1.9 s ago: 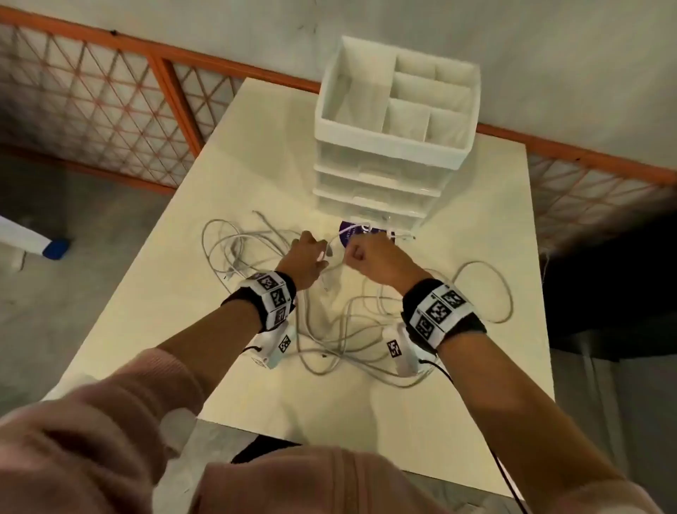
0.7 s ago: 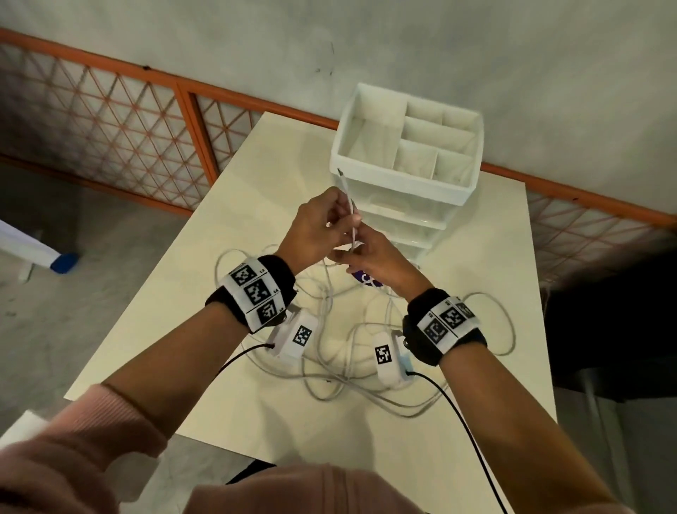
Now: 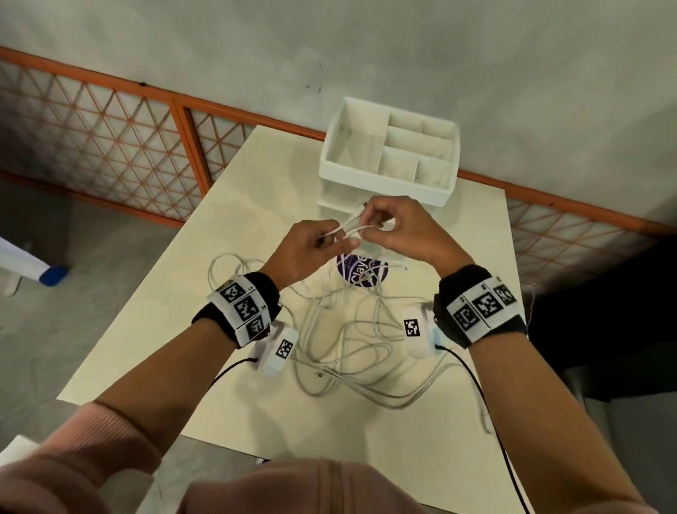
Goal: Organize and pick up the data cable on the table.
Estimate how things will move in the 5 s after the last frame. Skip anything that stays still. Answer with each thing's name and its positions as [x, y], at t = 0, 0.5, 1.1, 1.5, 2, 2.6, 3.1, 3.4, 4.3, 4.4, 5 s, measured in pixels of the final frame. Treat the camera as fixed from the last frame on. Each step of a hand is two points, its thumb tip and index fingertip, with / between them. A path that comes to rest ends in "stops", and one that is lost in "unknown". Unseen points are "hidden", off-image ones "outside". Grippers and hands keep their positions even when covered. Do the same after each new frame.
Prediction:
bunch of white data cables: [344, 323] [360, 318] [363, 317] [372, 315] [364, 317] [351, 327] [347, 336] [342, 340] [339, 319] [343, 321] [361, 320]
left hand: [355, 239]/[344, 248] [290, 194]/[286, 211] [347, 219]/[344, 230] [289, 229]/[292, 222] [347, 220]/[346, 253] [313, 256]/[299, 262] [315, 340]/[298, 338] [322, 326]/[306, 336] [348, 204]/[357, 227] [324, 185]/[333, 209] [357, 262]/[356, 278]
right hand: [359, 234]/[362, 230] [397, 255]/[395, 271] [378, 239]/[373, 252] [408, 246]/[403, 249] [386, 218]/[389, 217] [395, 309]/[406, 324] [361, 382]/[372, 380] [355, 413]/[354, 405] [321, 304]/[329, 300] [342, 302]/[348, 303] [373, 277]/[381, 287]

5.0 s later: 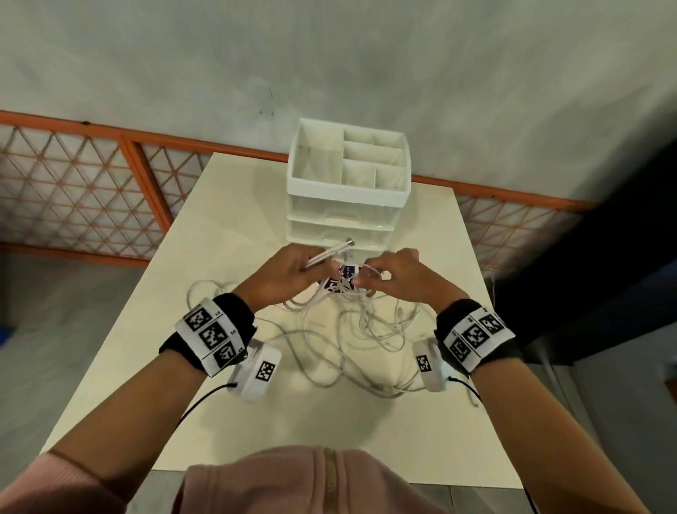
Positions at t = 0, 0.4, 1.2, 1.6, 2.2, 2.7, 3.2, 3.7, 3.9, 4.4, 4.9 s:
bunch of white data cables: [349, 318] [348, 311] [344, 313] [344, 340] [340, 346] [321, 352] [331, 351] [326, 345] [322, 348] [319, 337] [314, 333]
left hand: [339, 264]/[340, 278] [285, 216]/[286, 235] [282, 191]/[285, 210] [260, 275]/[257, 285] [264, 412]/[263, 400] [298, 322]/[275, 332] [322, 282]/[323, 296] [312, 297]/[305, 304] [314, 301]/[308, 309] [321, 281]/[321, 299] [261, 212]/[260, 236]
right hand: [354, 277]/[362, 286] [385, 281]/[394, 296] [371, 296]/[375, 310] [414, 284]/[427, 295] [414, 401]/[424, 409] [334, 337]/[338, 332] [330, 326]/[327, 324] [333, 308]/[334, 295] [331, 284]/[326, 277] [317, 265]/[330, 255] [323, 324]/[343, 337]

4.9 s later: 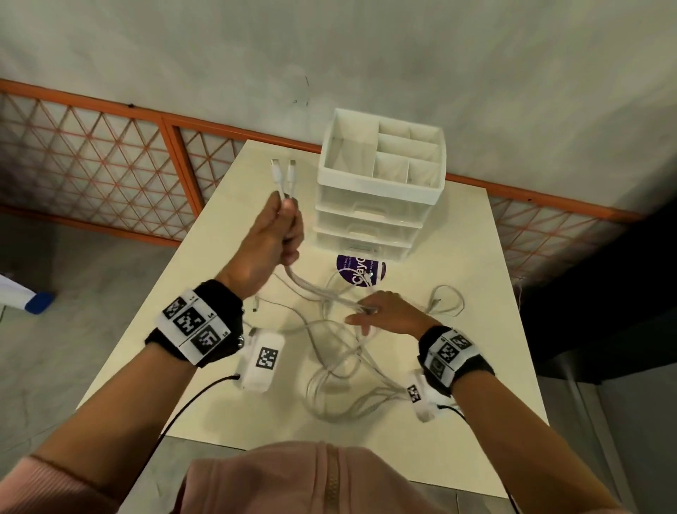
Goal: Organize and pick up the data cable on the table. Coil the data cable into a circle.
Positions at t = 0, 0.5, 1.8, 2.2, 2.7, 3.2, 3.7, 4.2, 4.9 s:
bunch of white data cables: [336, 323] [359, 311] [360, 312] [358, 313] [349, 362] [322, 360] [302, 353] [311, 342] [325, 332]
left hand: [293, 199]/[291, 222] [344, 254]/[339, 269] [317, 231]/[304, 252] [308, 280]/[289, 293] [293, 408]/[278, 407] [308, 336]/[300, 342] [289, 314]/[275, 327] [300, 295]/[286, 305] [307, 244]/[325, 248]
right hand: [344, 315]/[364, 330] [367, 267]/[363, 270] [409, 296]/[418, 309] [422, 285]/[442, 285] [409, 412]/[422, 427] [371, 309]/[374, 311] [333, 278]/[343, 281] [349, 267]/[349, 269] [329, 263]/[332, 248]

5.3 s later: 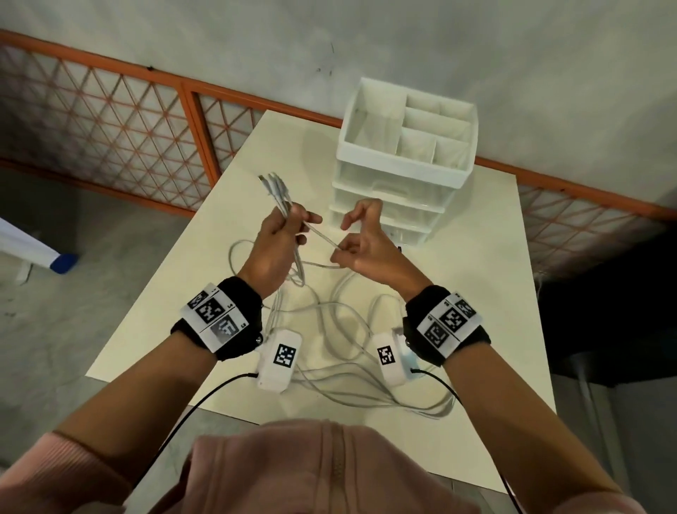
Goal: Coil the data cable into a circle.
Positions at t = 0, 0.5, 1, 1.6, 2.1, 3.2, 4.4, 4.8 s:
bunch of white data cables: [326, 318] [337, 324] [337, 324] [345, 330] [349, 326] [293, 347] [347, 321] [347, 316]
left hand: [298, 206]/[310, 218] [207, 162]/[223, 178] [305, 218]/[304, 230] [328, 225]/[323, 230] [262, 188]/[262, 209] [277, 272]/[272, 294] [345, 189]/[345, 222] [294, 152]/[302, 184]
right hand: [334, 253]/[349, 220] [366, 242]/[382, 254] [351, 246]/[363, 262] [354, 232]/[349, 247] [423, 292]/[424, 306] [327, 278]/[327, 274] [350, 195]/[358, 181] [372, 229]/[373, 252]

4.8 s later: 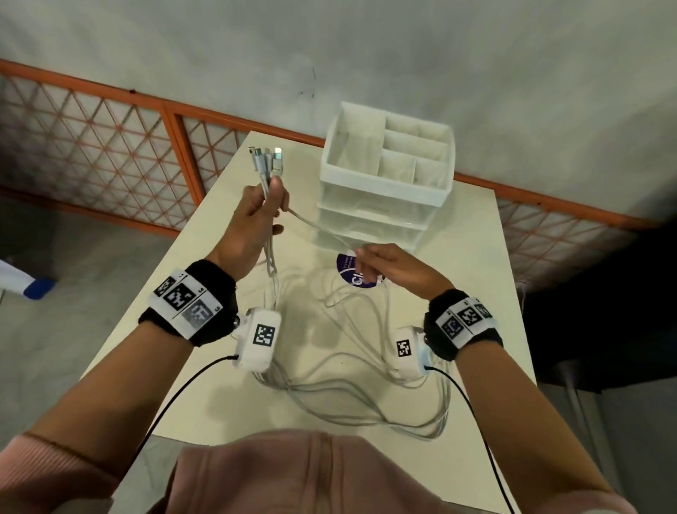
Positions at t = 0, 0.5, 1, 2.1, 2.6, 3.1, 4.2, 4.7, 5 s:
bunch of white data cables: [333, 339] [361, 347] [352, 348] [365, 357] [359, 373] [351, 364] [366, 336] [359, 308] [381, 300]
left hand: [275, 177]/[284, 208] [360, 253]/[351, 254] [281, 219]/[270, 226] [324, 293]/[314, 299] [293, 364]/[278, 351] [332, 318]/[318, 327] [375, 238]/[380, 261] [320, 156]/[318, 189] [364, 276]/[355, 267]
right hand: [356, 250]/[358, 272] [374, 241]/[379, 267] [427, 275]/[426, 293] [485, 319]/[474, 324] [449, 432]/[444, 411] [430, 336]/[449, 317] [380, 227]/[396, 220] [353, 300]/[372, 305] [385, 259]/[392, 266]

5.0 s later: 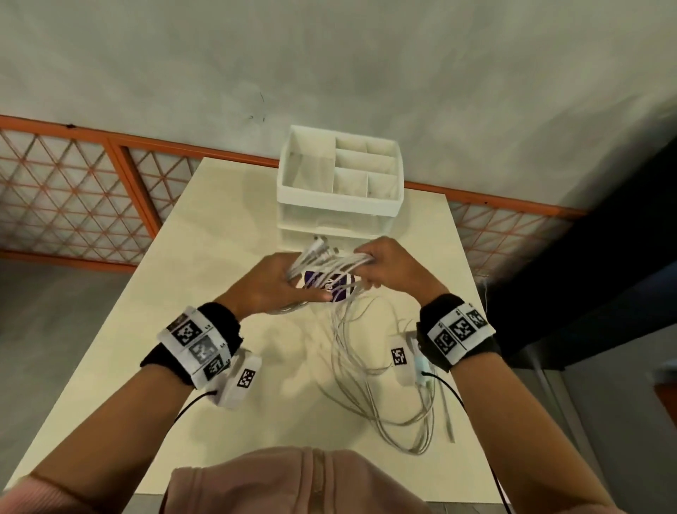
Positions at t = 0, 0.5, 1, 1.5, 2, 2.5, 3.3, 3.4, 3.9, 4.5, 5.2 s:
bunch of white data cables: [349, 313] [363, 259] [375, 186] [370, 280] [344, 325] [340, 316] [356, 296] [361, 289] [355, 276] [367, 276] [352, 278]
left hand: [329, 292]/[320, 284] [281, 197]/[287, 211] [277, 240]/[277, 256] [295, 278]/[286, 273] [316, 262]/[318, 285] [330, 241]/[347, 251] [306, 237]/[327, 268] [319, 241]/[318, 294] [309, 237]/[307, 265] [330, 235]/[313, 273] [327, 235]/[333, 252]
right hand: [348, 272]/[356, 278] [365, 300]/[380, 314] [434, 189]/[454, 202] [416, 340]/[434, 325] [337, 254]/[332, 242] [315, 279]/[321, 248] [330, 246]/[349, 271] [335, 237]/[357, 262] [357, 226]/[346, 258] [339, 228]/[339, 205] [349, 218]/[330, 230]

